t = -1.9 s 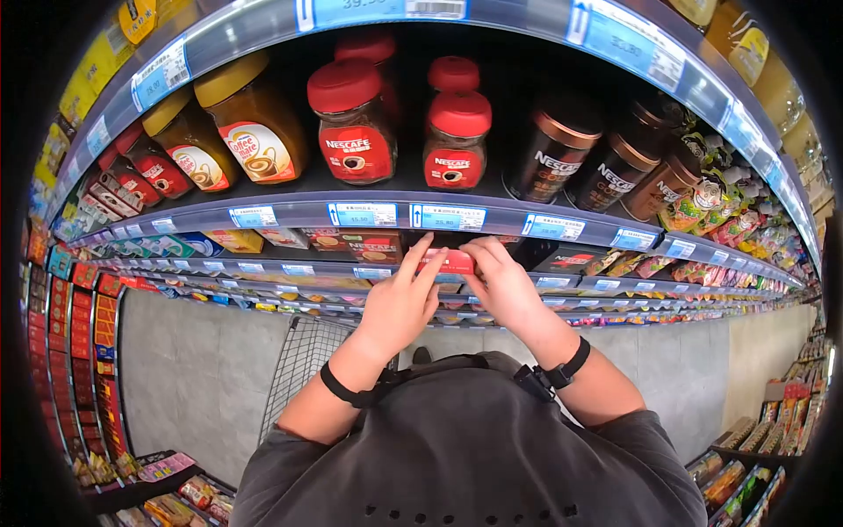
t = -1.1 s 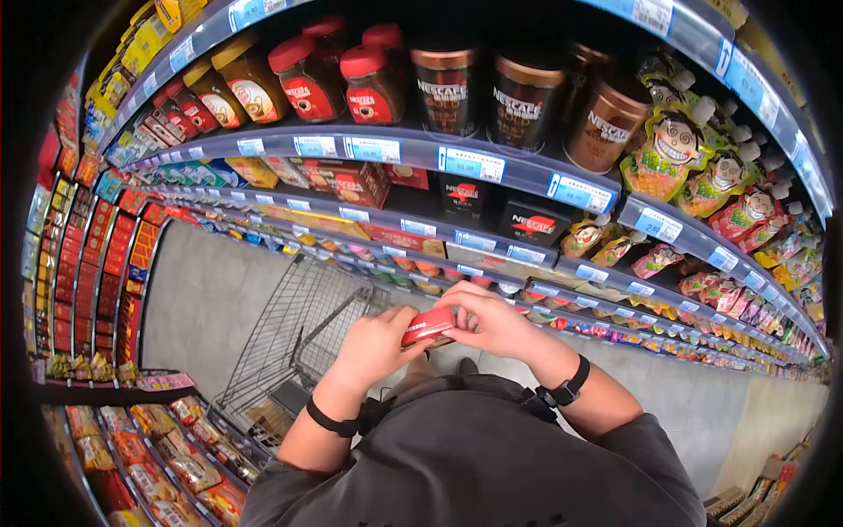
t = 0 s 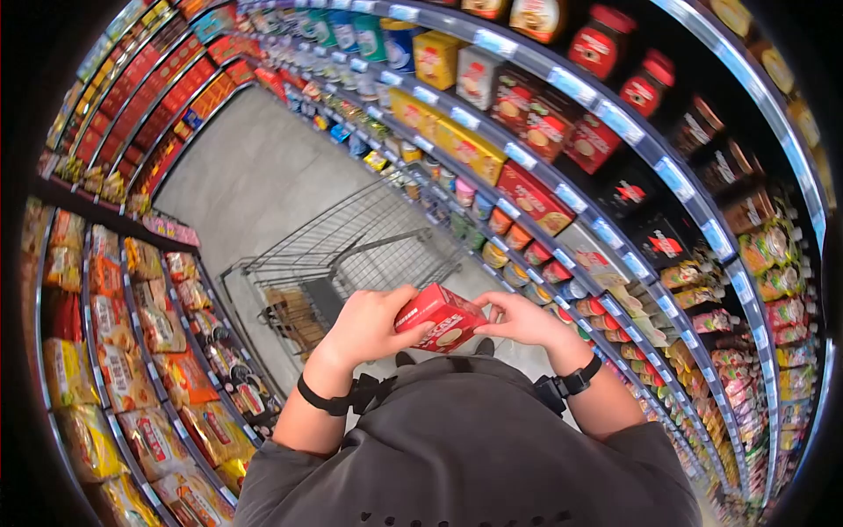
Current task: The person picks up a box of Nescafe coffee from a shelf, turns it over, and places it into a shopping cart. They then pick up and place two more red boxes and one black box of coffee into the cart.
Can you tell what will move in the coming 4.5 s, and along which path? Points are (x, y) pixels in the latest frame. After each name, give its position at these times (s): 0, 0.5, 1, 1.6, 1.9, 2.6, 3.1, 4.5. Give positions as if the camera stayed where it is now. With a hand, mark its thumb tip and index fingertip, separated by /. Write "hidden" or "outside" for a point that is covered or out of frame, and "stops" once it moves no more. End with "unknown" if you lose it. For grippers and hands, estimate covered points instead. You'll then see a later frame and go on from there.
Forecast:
red Nescafe coffee box: (441, 319) (314, 310) (333, 305) (370, 305) (372, 311) (375, 316) (375, 316) hidden
left hand: (430, 327)/(413, 307) (282, 315)/(275, 303) (308, 300)/(300, 300) (369, 308)/(360, 314) (370, 315)/(359, 320) (339, 306)/(336, 306) (314, 326)/(314, 321) (584, 207)/(593, 191)
right hand: (479, 334)/(473, 310) (348, 308)/(345, 291) (345, 287)/(347, 286) (370, 299)/(369, 304) (371, 315)/(372, 319) (377, 292)/(380, 294) (430, 286)/(428, 282) (607, 313)/(608, 294)

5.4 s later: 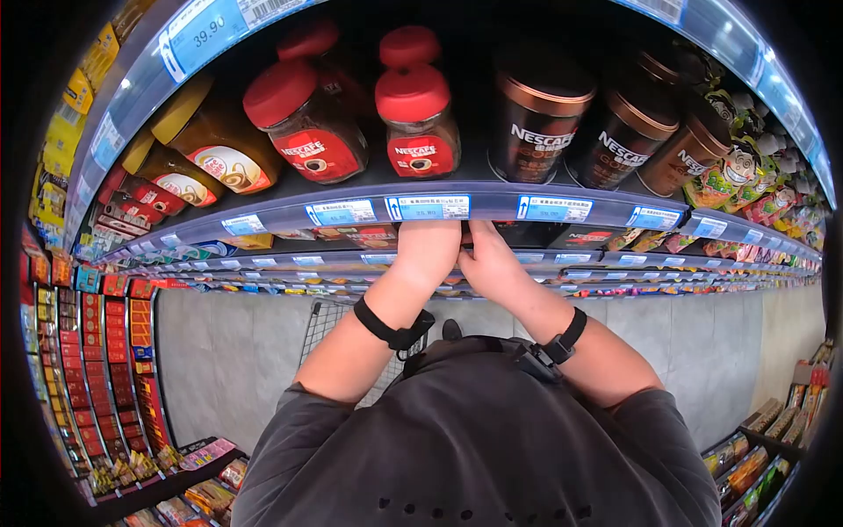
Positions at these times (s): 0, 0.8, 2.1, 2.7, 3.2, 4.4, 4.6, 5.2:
red Nescafe 1+2 box with green badge: hidden hidden hidden (453, 216) (445, 221) (424, 223) (434, 222) (466, 243)
left hand: (451, 223)/(449, 213) (447, 235)/(450, 223) (443, 239)/(446, 218) (438, 258)/(429, 211) (442, 339)/(430, 304) (370, 349)/(354, 322) (385, 314)/(379, 289) (422, 270)/(409, 237)
right hand: (464, 250)/(459, 207) (451, 218)/(449, 210) (464, 208)/(463, 196) (442, 226)/(454, 214) (460, 247)/(477, 224) (429, 237)/(450, 218) (441, 237)/(464, 219) (487, 267)/(503, 250)

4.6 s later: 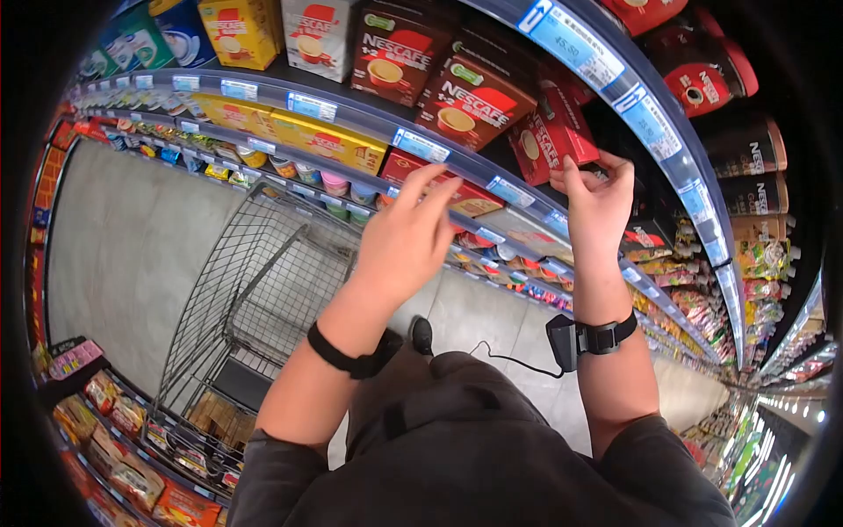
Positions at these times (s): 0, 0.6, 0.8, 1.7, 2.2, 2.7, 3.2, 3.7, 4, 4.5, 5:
red Nescafe 1+2 box with green badge: (552, 140) (577, 181) (574, 201) (462, 309) (453, 308) (447, 306) (442, 308) (445, 344) (459, 432) (423, 520) outside
red Nescafe coffee carton: hidden (538, 82) (538, 82) (551, 69) (554, 78) (567, 82) (558, 85) (543, 97) stops
left hand: (438, 217)/(451, 177) (508, 183)/(512, 137) (517, 204)/(511, 147) (441, 325)/(435, 294) (428, 329)/(427, 295) (423, 324)/(419, 292) (422, 327)/(416, 294) (444, 377)/(414, 352) (468, 464)/(433, 448) outside outside
right hand: (566, 159)/(592, 157) (597, 218)/(626, 209) (603, 234)/(626, 214) (547, 75)/(553, 45) (561, 58)/(560, 44) (559, 60)/(575, 46) (560, 77)/(567, 48) (544, 296)/(529, 265) (499, 437)/(473, 407) (456, 510)/(427, 497) (334, 518)/(321, 497)

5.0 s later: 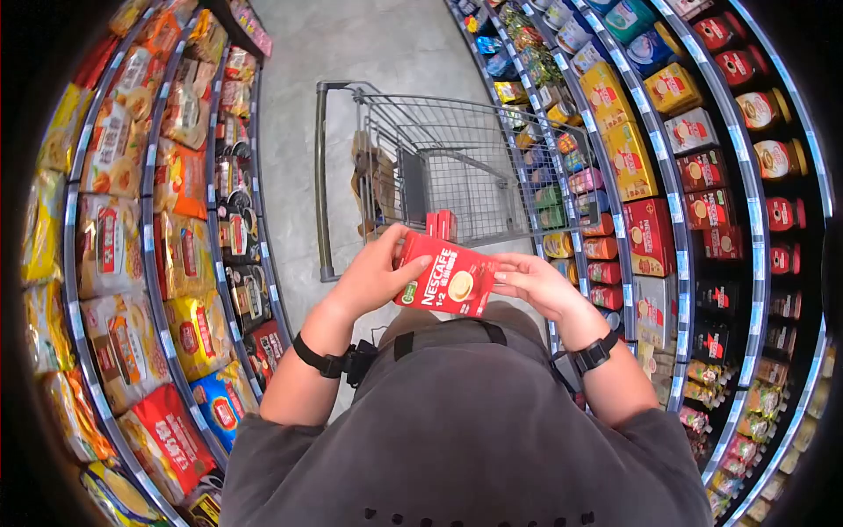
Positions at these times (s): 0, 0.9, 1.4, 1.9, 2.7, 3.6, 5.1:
red Nescafe 1+2 box with green badge: (445, 275) (458, 244) (441, 237) (452, 229) stops
left hand: (425, 261)/(416, 245) (462, 212)/(449, 211) (456, 223)/(440, 224) (444, 209)/(435, 212) (447, 227)/(445, 225) (667, 310)/(672, 303) (724, 305)/(733, 295)
right hand: (498, 274)/(486, 260) (478, 219)/(472, 218) (454, 222)/(449, 224) (472, 205)/(465, 207) (574, 325)/(570, 317) (649, 402)/(658, 387) (715, 342)/(731, 327)

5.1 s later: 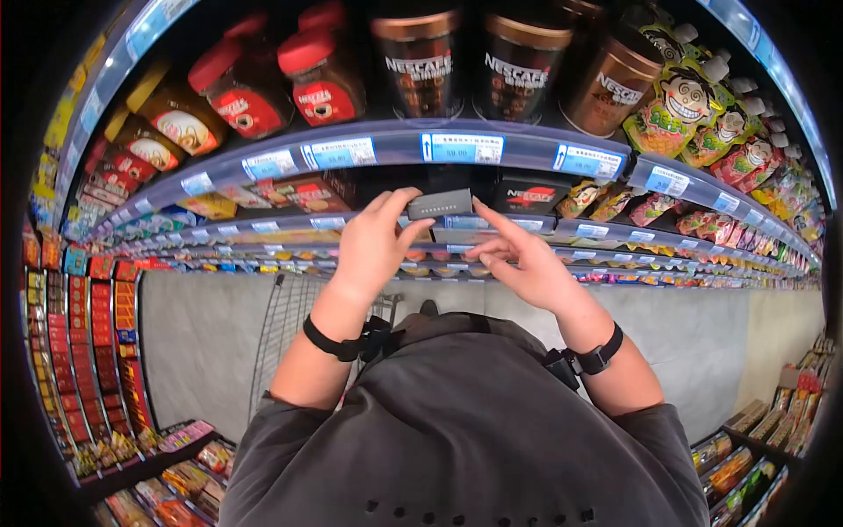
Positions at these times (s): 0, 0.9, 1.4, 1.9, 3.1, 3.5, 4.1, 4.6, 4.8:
small black Nescafe box: (440, 206) (419, 411) (341, 454) (347, 454) (354, 385) (360, 388) (360, 388) hidden hidden
left hand: (427, 226)/(415, 196) (394, 443)/(382, 433) (315, 480)/(308, 465) (319, 474)/(315, 464) (345, 394)/(341, 390) (318, 426)/(317, 420) (321, 440)/(321, 432) (359, 397)/(358, 384) (405, 376)/(404, 359)
right hand: (487, 260)/(478, 201) (455, 406)/(445, 395) (350, 448)/(345, 440) (329, 435)/(330, 432) (353, 385)/(355, 387) (324, 355)/(325, 353) (443, 397)/(440, 391) (517, 394)/(511, 382) (571, 382)/(563, 368)

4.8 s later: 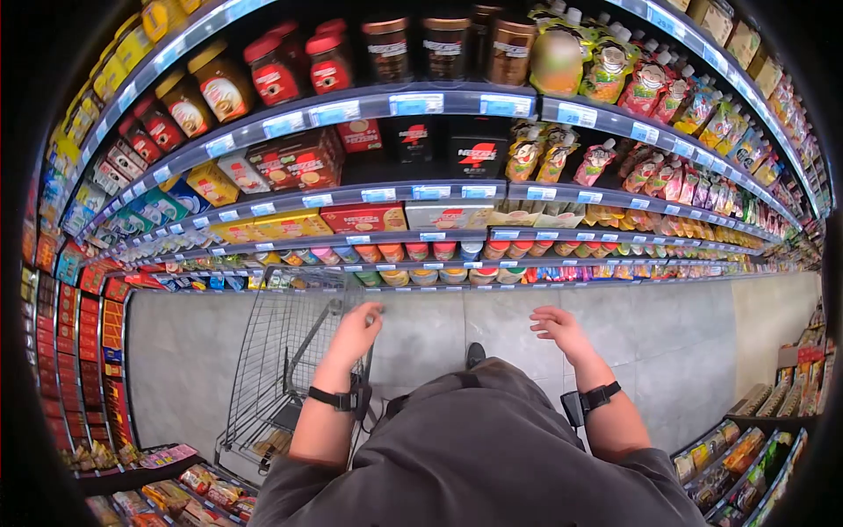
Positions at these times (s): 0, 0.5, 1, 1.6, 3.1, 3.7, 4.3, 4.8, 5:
large black Nescafe box: (476, 153) (476, 153) (476, 153) (479, 157) (346, 419) (291, 482) (279, 422) (308, 398) (311, 397)
left hand: (381, 321)/(380, 306) (437, 206)/(433, 183) (466, 148)/(454, 139) (472, 159)/(464, 136) (301, 436)/(291, 403) (263, 498)/(256, 487) (261, 429)/(255, 434) (302, 398)/(295, 403) (306, 397)/(299, 404)
right hand: (543, 322)/(534, 312) (550, 238)/(541, 223) (512, 158)/(508, 131) (514, 165)/(511, 129) (360, 400)/(352, 390) (278, 464)/(279, 455) (270, 411)/(276, 406) (294, 390)/(301, 391) (306, 363)/(311, 365)

